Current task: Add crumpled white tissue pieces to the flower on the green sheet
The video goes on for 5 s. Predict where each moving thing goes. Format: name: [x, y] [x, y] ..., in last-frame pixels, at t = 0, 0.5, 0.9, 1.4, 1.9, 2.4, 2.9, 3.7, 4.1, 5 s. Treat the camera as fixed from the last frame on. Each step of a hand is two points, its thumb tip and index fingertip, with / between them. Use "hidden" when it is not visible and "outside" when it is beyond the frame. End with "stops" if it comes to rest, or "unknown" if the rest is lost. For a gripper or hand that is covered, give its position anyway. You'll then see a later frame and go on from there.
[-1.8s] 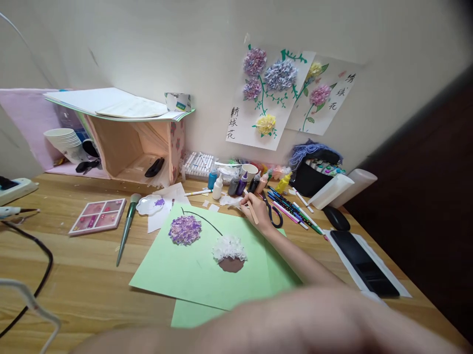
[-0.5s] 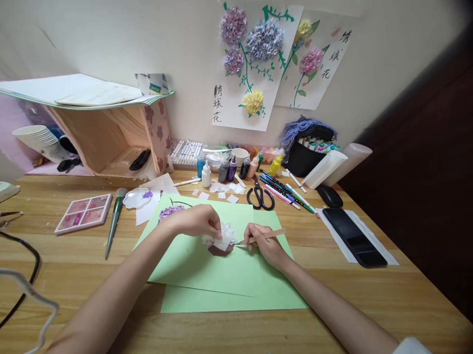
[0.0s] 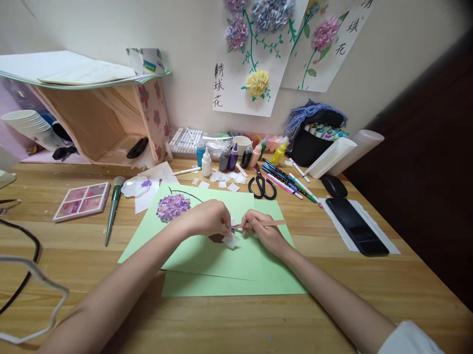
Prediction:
pink craft tweezers: [262, 224] [274, 225] [267, 233] [264, 230] [264, 230] [261, 223] [264, 232] [262, 229] [261, 228] [265, 225]
small white tissue piece: [231, 241] [238, 232] [236, 233] [232, 232] [232, 231] [232, 230] [233, 233] [233, 231] stops
left hand: [229, 234]/[228, 238] [228, 225]/[230, 228] [229, 223]/[229, 226] [233, 216]/[229, 219] [229, 208]/[224, 212] [227, 206]/[223, 210] [226, 205]/[222, 210] [213, 206]/[215, 202] [193, 205]/[202, 204] [197, 208]/[205, 208]
right hand: [246, 214]/[243, 229] [259, 211]/[251, 228] [249, 221]/[245, 237] [247, 219]/[244, 235] [247, 218]/[244, 233] [243, 211]/[241, 229] [245, 220]/[244, 238] [244, 217]/[241, 234] [244, 216]/[241, 234] [247, 211]/[243, 229]

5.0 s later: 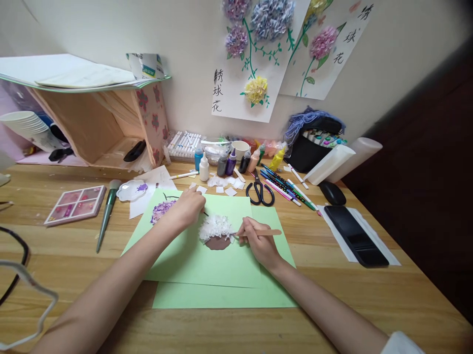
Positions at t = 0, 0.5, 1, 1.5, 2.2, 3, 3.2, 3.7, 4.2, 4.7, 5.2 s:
pink craft tweezers: [261, 233] [262, 234] [259, 232] [261, 235] [258, 230] [259, 232] [258, 230] [259, 232] [258, 233] [264, 221] [262, 221]
left hand: [193, 214]/[201, 214] [192, 213]/[201, 214] [193, 213]/[200, 213] [193, 213]/[199, 214] [194, 213]/[200, 214] [194, 212]/[200, 214] [192, 214]/[200, 213] [193, 212]/[200, 214] [193, 213]/[200, 214] [199, 186]/[197, 187] [210, 183]/[210, 183]
right hand: [243, 219]/[239, 236] [249, 219]/[242, 237] [243, 219]/[240, 237] [246, 221]/[242, 239] [243, 218]/[239, 235] [243, 219]/[239, 237] [242, 218]/[238, 236] [242, 219]/[239, 238] [243, 219]/[239, 238] [255, 207]/[246, 226] [254, 206]/[244, 223]

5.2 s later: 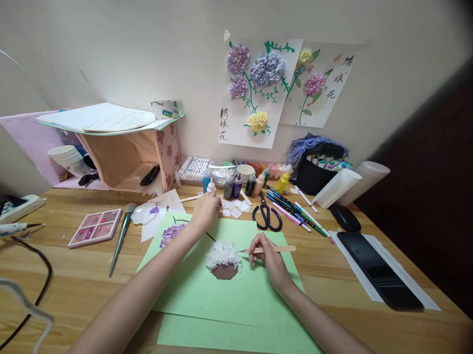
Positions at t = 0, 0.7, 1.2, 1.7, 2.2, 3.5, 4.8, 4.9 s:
pink craft tweezers: [270, 250] [271, 249] [272, 262] [264, 275] [274, 280] [271, 268] [273, 272] [272, 273]
small white tissue piece: hidden [225, 202] [237, 249] [236, 262] [224, 251] [241, 266] stops
left hand: [218, 207]/[218, 207] [228, 198]/[227, 200] [236, 239]/[233, 243] [239, 261]/[236, 264] [220, 245]/[222, 247] [238, 273]/[239, 276] [238, 261]/[237, 264] [234, 258]/[233, 262]
right hand: [261, 233]/[251, 251] [265, 233]/[253, 252] [255, 243]/[251, 249] [243, 264]/[253, 265] [258, 266]/[256, 289] [256, 254]/[252, 274] [260, 258]/[256, 279] [259, 256]/[255, 278]

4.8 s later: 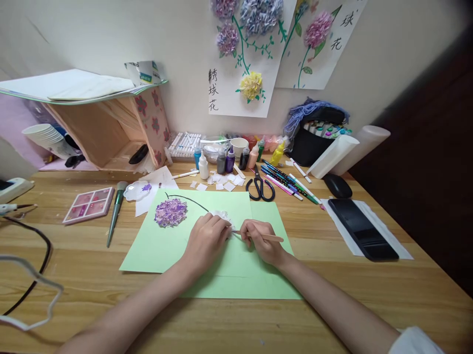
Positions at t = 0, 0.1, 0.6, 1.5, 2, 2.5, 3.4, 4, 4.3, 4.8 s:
pink craft tweezers: [261, 235] [260, 235] [257, 233] [255, 233] [256, 224] [261, 234] [255, 234] [255, 232] [268, 229] [267, 225]
left hand: [229, 228]/[228, 231] [224, 226]/[224, 229] [192, 204]/[199, 213] [194, 205]/[200, 215] [195, 205]/[200, 216] [195, 206]/[200, 216] [196, 206]/[201, 216] [196, 207]/[200, 218] [197, 192]/[199, 196] [199, 184]/[198, 186]
right hand: [248, 223]/[245, 242] [247, 222]/[244, 241] [244, 219]/[244, 240] [243, 220]/[243, 242] [245, 211]/[243, 233] [247, 220]/[245, 244] [240, 220]/[243, 241] [242, 219]/[244, 241] [258, 213]/[251, 235] [260, 209]/[251, 232]

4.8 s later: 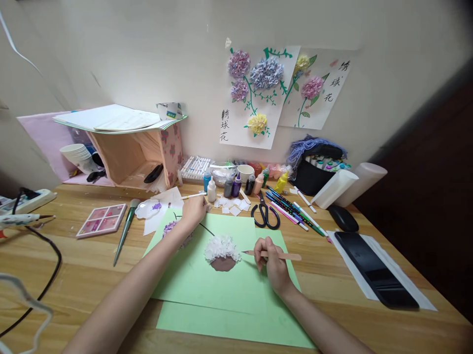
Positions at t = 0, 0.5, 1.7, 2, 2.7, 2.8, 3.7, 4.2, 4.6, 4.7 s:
pink craft tweezers: [274, 255] [275, 255] [272, 256] [270, 253] [281, 254] stops
small white tissue piece: hidden [233, 207] [250, 241] [243, 236] [251, 240] stops
left hand: [207, 206]/[205, 208] [232, 211]/[231, 211] [248, 241]/[246, 235] [243, 233]/[242, 230] [249, 240]/[244, 235] [251, 241]/[247, 238] [247, 233]/[245, 228] [252, 243]/[249, 241] [252, 241]/[253, 242] [252, 242]/[254, 243]
right hand: [267, 237]/[257, 261] [268, 236]/[258, 260] [251, 241]/[262, 242] [247, 247]/[262, 244] [252, 241]/[271, 244] [251, 242]/[271, 245] [252, 242]/[272, 246] stops

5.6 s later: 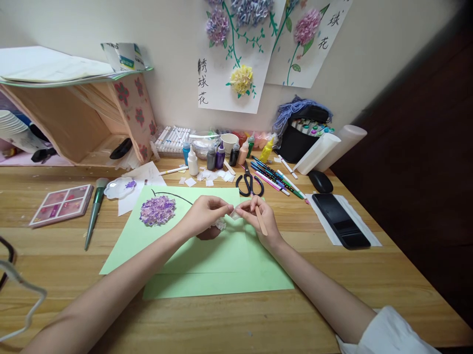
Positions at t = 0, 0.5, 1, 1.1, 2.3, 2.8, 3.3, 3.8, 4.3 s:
pink craft tweezers: [260, 218] [259, 218] [259, 217] [259, 217] [252, 224] [255, 221] [251, 221] [249, 227] [249, 226]
left hand: [236, 205]/[233, 216] [233, 208]/[231, 216] [235, 210]/[233, 217] [235, 211]/[232, 218] [229, 210]/[230, 212] [229, 212]/[231, 213] [230, 213]/[231, 216] [232, 215]/[229, 220] [234, 214]/[232, 219]
right hand: [237, 210]/[252, 211] [236, 211]/[251, 211] [236, 210]/[250, 210] [237, 210]/[251, 210] [235, 213]/[248, 216] [235, 211]/[250, 214] [232, 213]/[239, 211] [232, 216]/[235, 217] [234, 216]/[237, 218]

